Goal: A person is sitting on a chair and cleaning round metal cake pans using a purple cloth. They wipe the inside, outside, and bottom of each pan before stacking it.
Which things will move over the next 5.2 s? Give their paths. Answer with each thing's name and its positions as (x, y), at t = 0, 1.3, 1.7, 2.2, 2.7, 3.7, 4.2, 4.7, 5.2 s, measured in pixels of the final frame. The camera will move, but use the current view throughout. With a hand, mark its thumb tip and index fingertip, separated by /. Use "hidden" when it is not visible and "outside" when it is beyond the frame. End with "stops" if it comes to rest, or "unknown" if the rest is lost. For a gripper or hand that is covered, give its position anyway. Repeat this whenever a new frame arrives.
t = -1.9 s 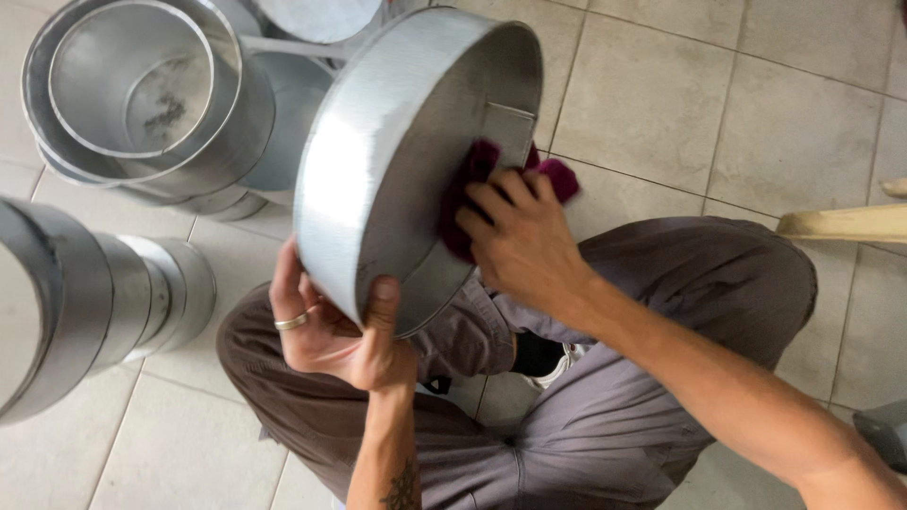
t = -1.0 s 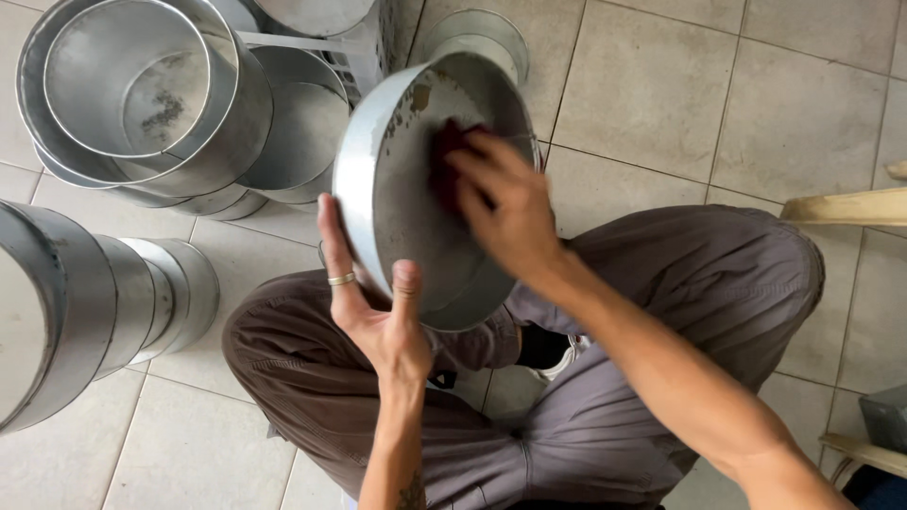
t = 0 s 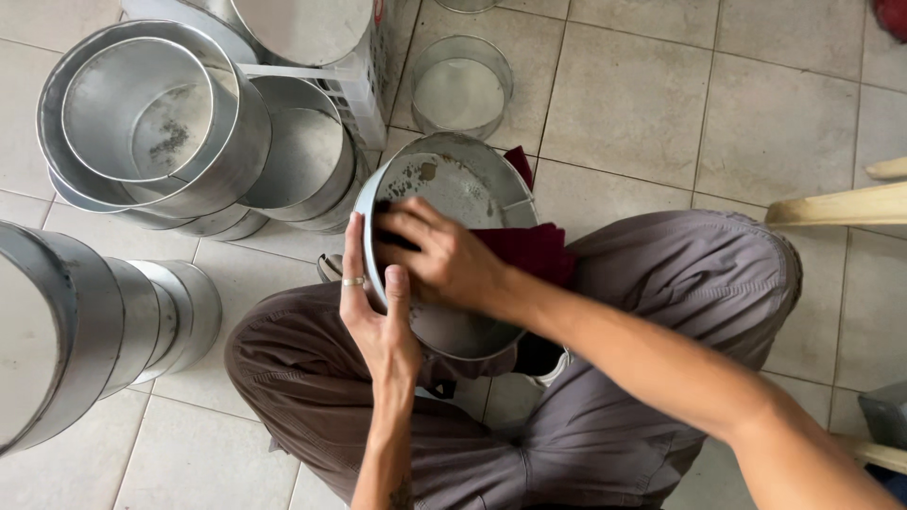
large rust-spotted round metal cake pan: (446, 244) (423, 205) (401, 154) (434, 126) (524, 166) (437, 135) (467, 147) (480, 223) (491, 211)
purple cloth: (510, 252) (482, 218) (494, 219) (501, 237) (608, 144) (513, 164) (520, 188) (497, 185) (536, 150)
left hand: (405, 270)/(357, 221) (391, 246)/(330, 198) (423, 226)/(331, 169) (357, 142)/(303, 100) (504, 174)/(450, 199) (341, 199)/(368, 191) (421, 215)/(441, 212) (446, 249)/(455, 272) (477, 239)/(464, 230)
right hand: (385, 260)/(377, 255) (432, 164)/(414, 162) (423, 270)/(388, 262) (500, 254)/(475, 235) (623, 109)/(622, 81) (500, 218)/(487, 177) (524, 270)/(467, 211) (477, 225)/(459, 190) (538, 134)/(523, 145)

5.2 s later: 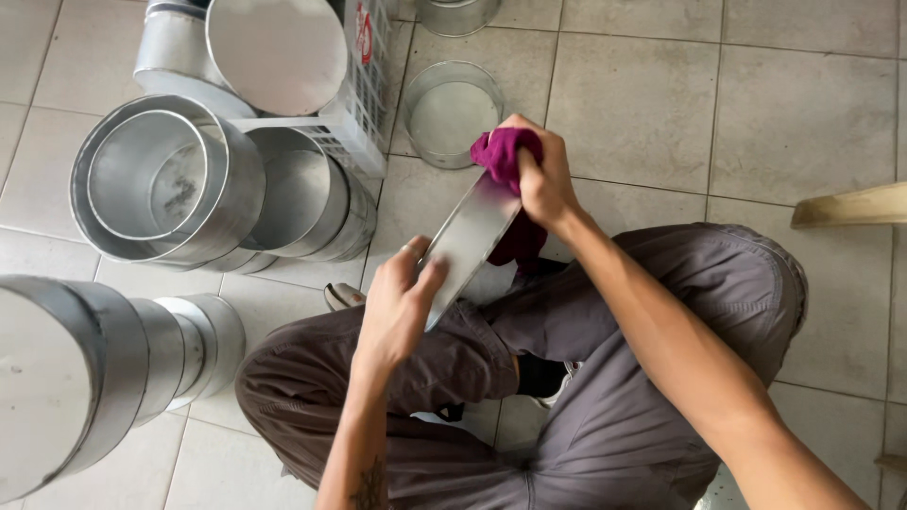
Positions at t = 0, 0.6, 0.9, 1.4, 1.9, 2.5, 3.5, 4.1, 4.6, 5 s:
large rust-spotted round metal cake pan: (468, 241) (439, 260) (439, 273) (380, 214) (386, 233) outside (92, 154) (139, 173) stops
purple cloth: (510, 177) (483, 184) (468, 199) (460, 256) (468, 258) (476, 226) (477, 230) (480, 234) (510, 201) (569, 196)
stack of nested round metal cake pans: outside outside outside outside outside outside outside outside (640, 20) (651, 56)
left hand: (451, 271)/(446, 259) (391, 292)/(406, 314) (392, 298)/(407, 319) (316, 303)/(321, 283) (308, 325)/(322, 299) outside (208, 231)/(178, 219) (460, 253)/(456, 241) (492, 248)/(509, 229) (557, 217)/(565, 205)
right hand: (511, 161)/(496, 173) (483, 191)/(452, 166) (463, 216)/(433, 190) (449, 318)/(431, 296) (444, 333)/(435, 310) (483, 205)/(479, 210) (463, 230)/(458, 217) (501, 200)/(488, 181) unknown

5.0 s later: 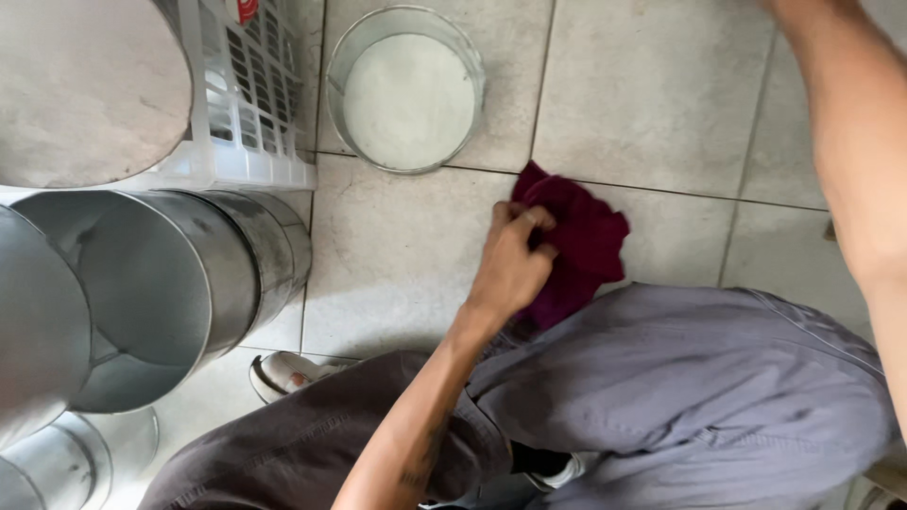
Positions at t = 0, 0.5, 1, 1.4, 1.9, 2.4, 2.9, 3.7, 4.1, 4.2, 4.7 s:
purple cloth: (570, 244) (649, 254) (641, 257) (635, 260) (592, 258) (452, 368) (495, 352) (509, 362) (515, 371) (529, 329) (541, 306)
smaller round metal cake pan: hidden (841, 38) outside outside (317, 432) (333, 405) (329, 424) (311, 502) outside outside outside
stack of nested round metal cake pans: (721, 64) (713, 92) (755, 31) stops
left hand: (549, 256)/(558, 237) (583, 305)/(584, 255) outside (322, 352)/(330, 384) (325, 309)/(350, 292) (315, 305)/(344, 318) (303, 317)/(337, 341) (383, 366)/(390, 389) (383, 372)/(386, 397) (383, 386)/(385, 407) (370, 356)/(388, 342)

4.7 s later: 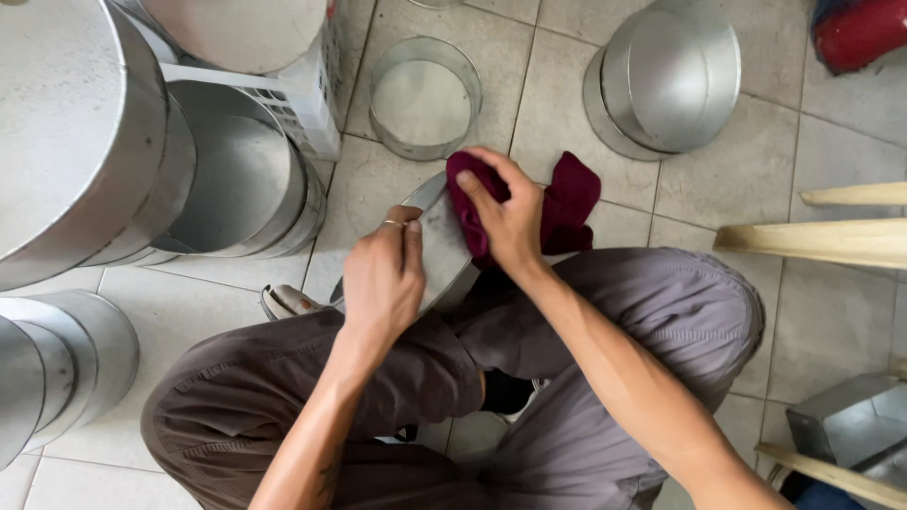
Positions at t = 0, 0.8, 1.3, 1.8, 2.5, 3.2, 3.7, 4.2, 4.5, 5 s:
smaller round metal cake pan: (432, 244) (419, 258) (436, 254) (441, 262) (424, 268) (435, 249) (429, 240) stops
left hand: (412, 233)/(418, 239) (374, 240)/(374, 272) (390, 251)/(384, 286) (427, 226)/(420, 240) (382, 247)/(381, 288) (388, 249)/(386, 272) (387, 229)/(379, 255) (357, 251)/(363, 283) (390, 224)/(388, 226) (378, 239)/(378, 265)
right hand: (461, 180)/(468, 156) (447, 220)/(430, 204) (471, 192)/(454, 183) (456, 213)/(442, 194) (456, 223)/(444, 221) (488, 181)/(479, 171) (463, 198)/(460, 184) (472, 186)/(459, 180) stops

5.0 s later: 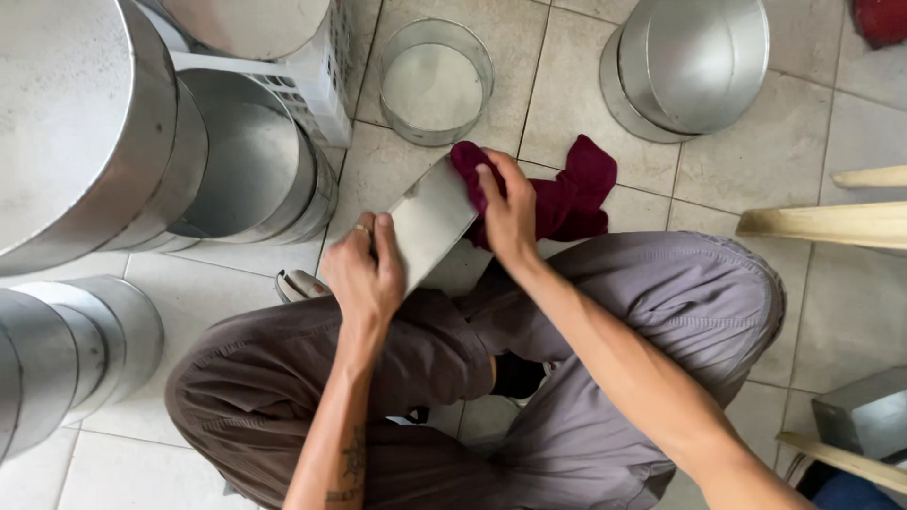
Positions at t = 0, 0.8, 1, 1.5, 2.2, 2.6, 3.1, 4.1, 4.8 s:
purple cloth: (546, 195) (522, 210) (534, 202) (494, 158) (545, 146) (538, 173) (520, 119) hidden (427, 216)
smaller round metal cake pan: (429, 227) (424, 229) (425, 229) (384, 225) (384, 226) (390, 226) (387, 224) (394, 226) (413, 227)
left hand: (385, 226)/(385, 251) (383, 224)/(393, 236) (386, 200)/(395, 227) (345, 198)/(344, 238) (346, 197)/(342, 239) (353, 199)/(345, 242) (350, 198)/(345, 239) (361, 196)/(353, 240) (383, 214)/(391, 248)
right hand: (480, 176)/(468, 166) (432, 225)/(421, 206) (449, 188)/(444, 159) (424, 74)/(447, 60) (543, 102)/(544, 72) (535, 148)/(534, 106) (518, 57)/(524, 17) unknown

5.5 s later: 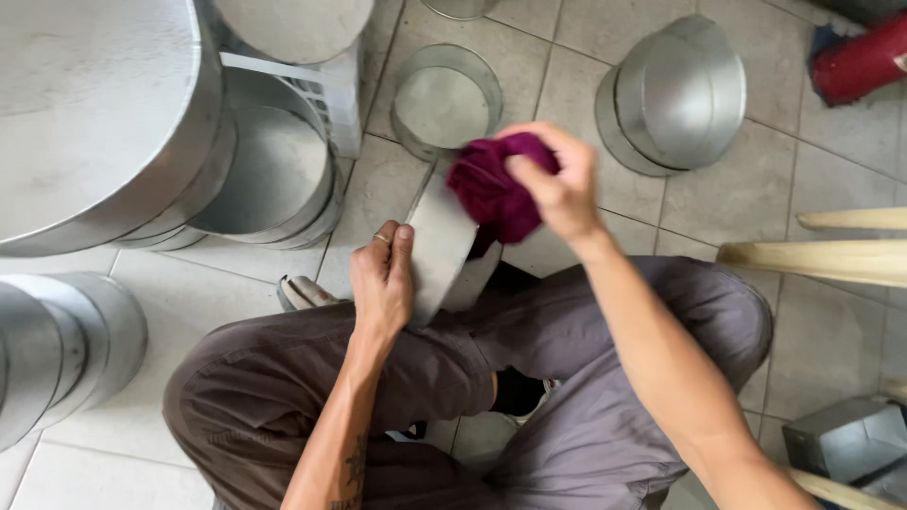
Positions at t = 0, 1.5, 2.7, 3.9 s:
purple cloth: (499, 187) (531, 181) (524, 187) (492, 233)
smaller round metal cake pan: (442, 244) (445, 230) (430, 239) (415, 237)
left hand: (405, 235)/(406, 271) (414, 223)/(422, 214) (404, 242)/(406, 223) (342, 226)/(355, 238)
right hand: (507, 167)/(496, 144) (481, 189)/(460, 156) (484, 153)/(455, 150) (416, 289)/(418, 243)

